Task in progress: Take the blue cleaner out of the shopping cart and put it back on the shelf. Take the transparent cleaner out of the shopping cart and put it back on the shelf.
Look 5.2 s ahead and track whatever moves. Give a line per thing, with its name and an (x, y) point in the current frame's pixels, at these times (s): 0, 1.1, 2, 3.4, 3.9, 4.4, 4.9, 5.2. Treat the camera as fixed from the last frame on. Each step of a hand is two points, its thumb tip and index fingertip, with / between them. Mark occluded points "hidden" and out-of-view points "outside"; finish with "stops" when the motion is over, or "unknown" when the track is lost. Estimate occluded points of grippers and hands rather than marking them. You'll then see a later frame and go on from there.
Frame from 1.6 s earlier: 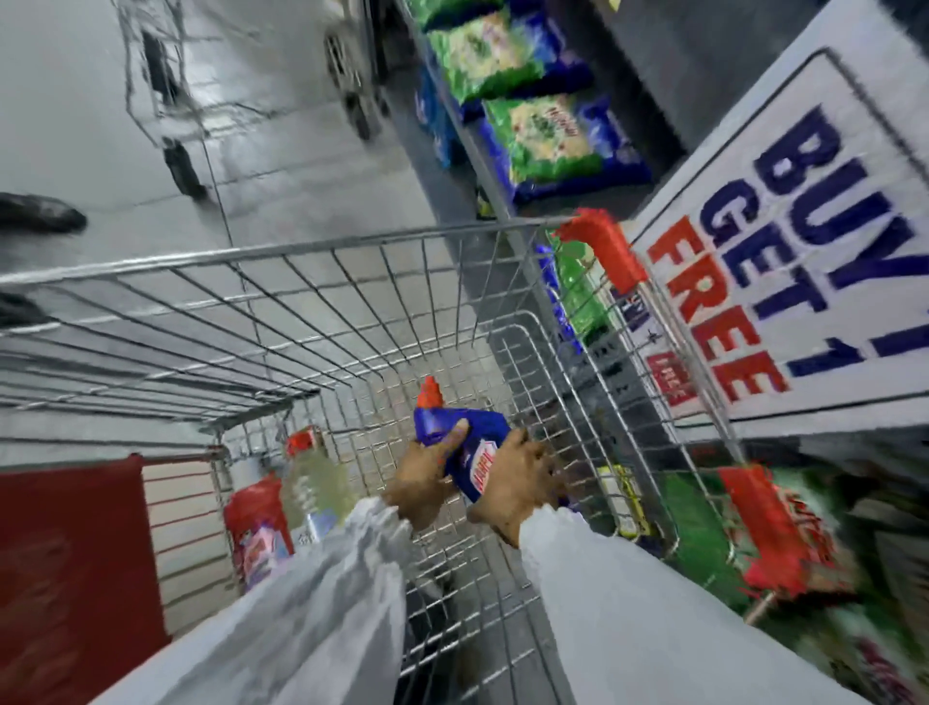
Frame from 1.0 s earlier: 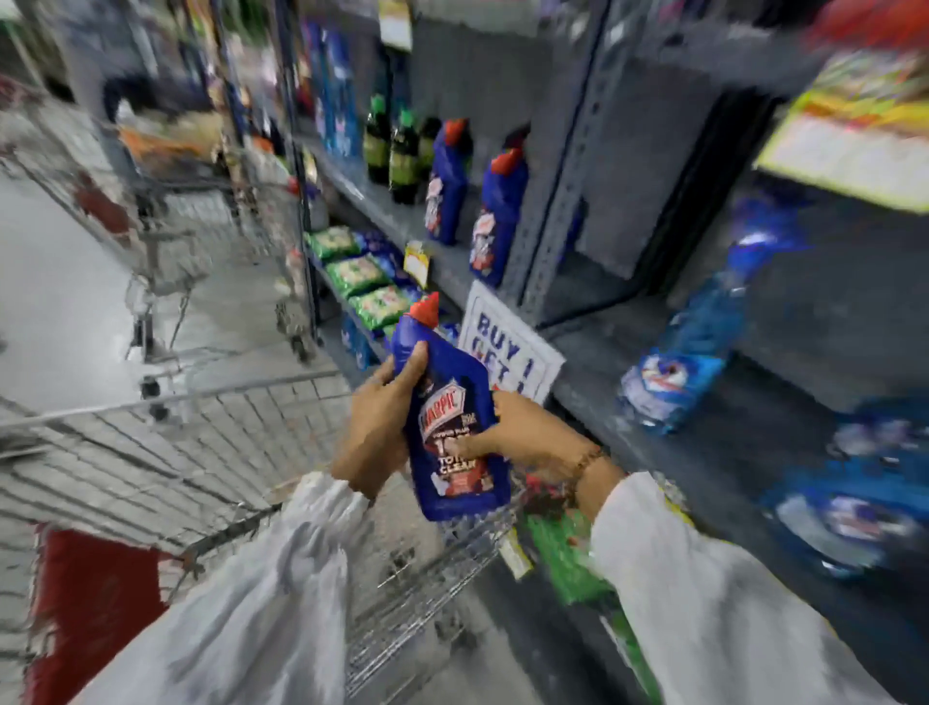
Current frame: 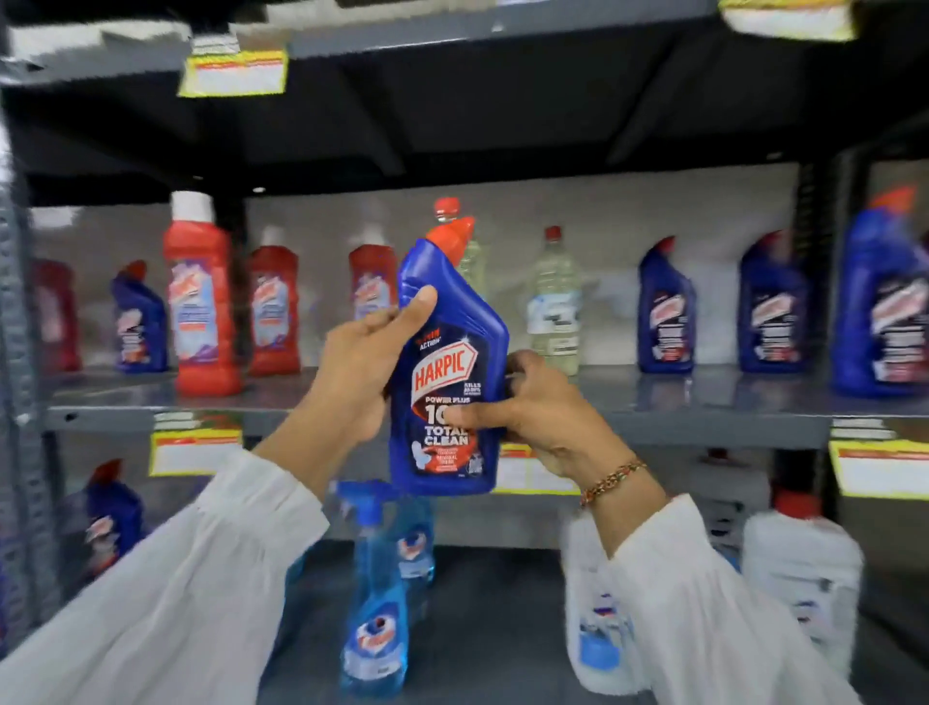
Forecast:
blue Harpic toilet cleaner bottle: (447, 371) (742, 313) hidden hidden (746, 311) stops
transparent liquid bleach bottle: hidden hidden outside outside (418, 494) (630, 308) (611, 298) (593, 303)
left hand: (439, 297)/(445, 316) (725, 273)/(713, 276) outside outside (423, 411)/(375, 410) (637, 254)/(579, 247) (625, 259)/(576, 254) (582, 269)/(537, 255)
right hand: (444, 424)/(462, 386) (739, 327)/(771, 289) outside outside (416, 557)/(401, 514) (608, 367)/(601, 331) (596, 330)/(593, 312) (581, 333)/(609, 292)

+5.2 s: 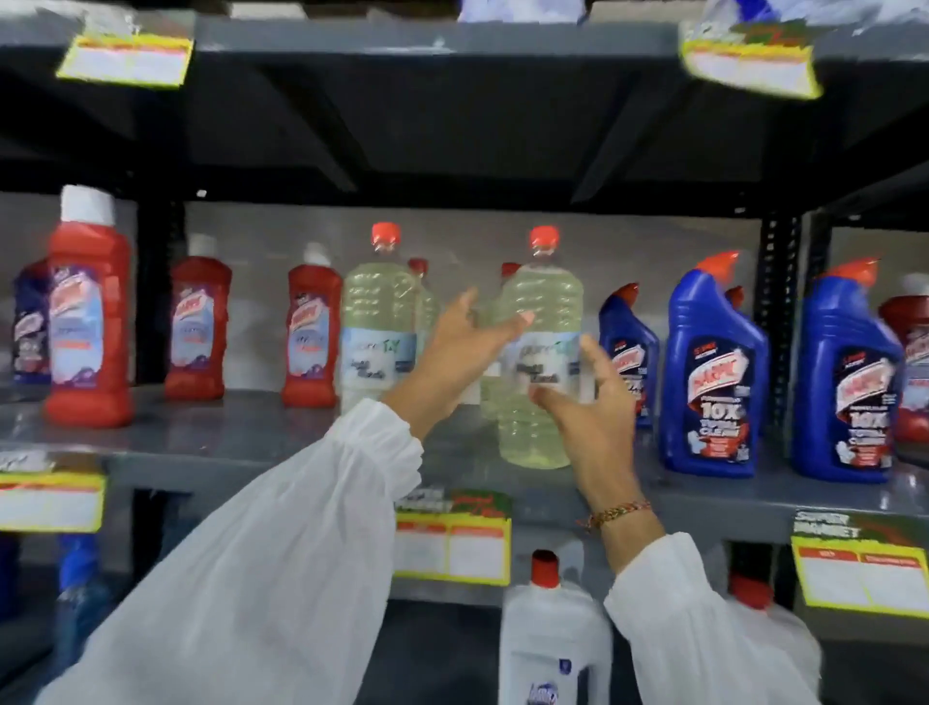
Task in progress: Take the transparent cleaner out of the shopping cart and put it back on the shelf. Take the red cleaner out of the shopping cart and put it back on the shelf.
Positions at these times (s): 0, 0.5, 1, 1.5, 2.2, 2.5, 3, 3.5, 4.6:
red Harpic bathroom cleaner bottle: hidden hidden hidden hidden outside outside outside (133, 344) (264, 326)
left hand: (534, 313)/(490, 291) outside unknown
right hand: (530, 385)/(566, 340) outside unknown

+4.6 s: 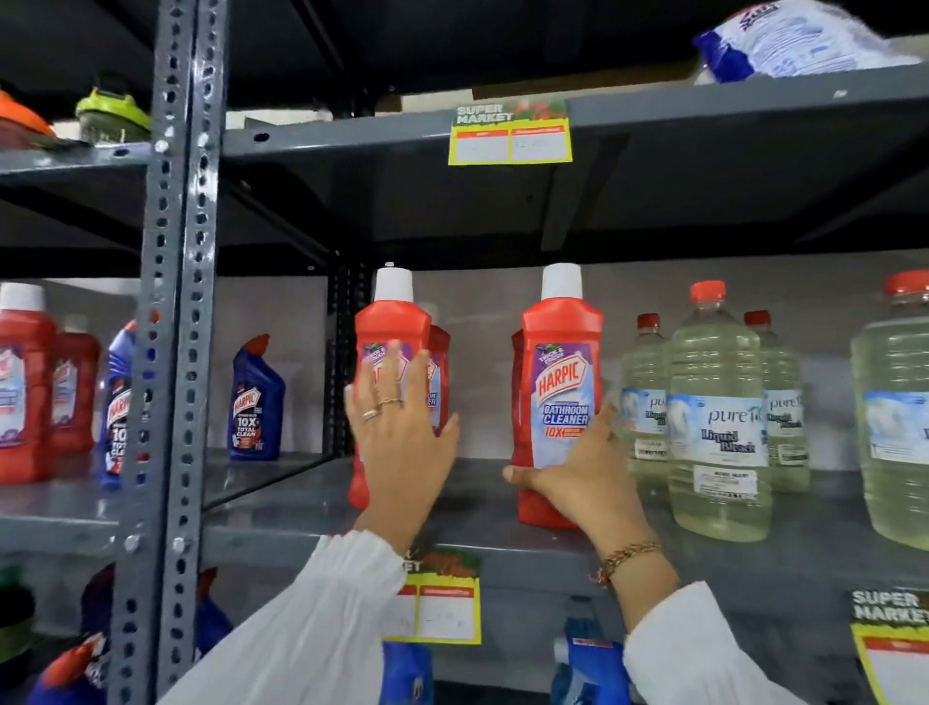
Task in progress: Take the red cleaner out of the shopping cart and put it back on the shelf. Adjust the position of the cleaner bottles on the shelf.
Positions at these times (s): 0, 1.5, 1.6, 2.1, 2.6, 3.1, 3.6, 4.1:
red Harpic bathroom cleaner bottle: (560, 400) (535, 400) stops
left hand: (455, 415)/(416, 355) (644, 398)/(611, 383) (739, 425)/(649, 389) (792, 496)/(693, 444) (794, 498)/(692, 442) outside/(895, 382) outside outside
right hand: (500, 474)/(591, 408) (766, 432)/(761, 419) (841, 440)/(866, 391) (886, 489)/outside (865, 494)/outside outside outside outside

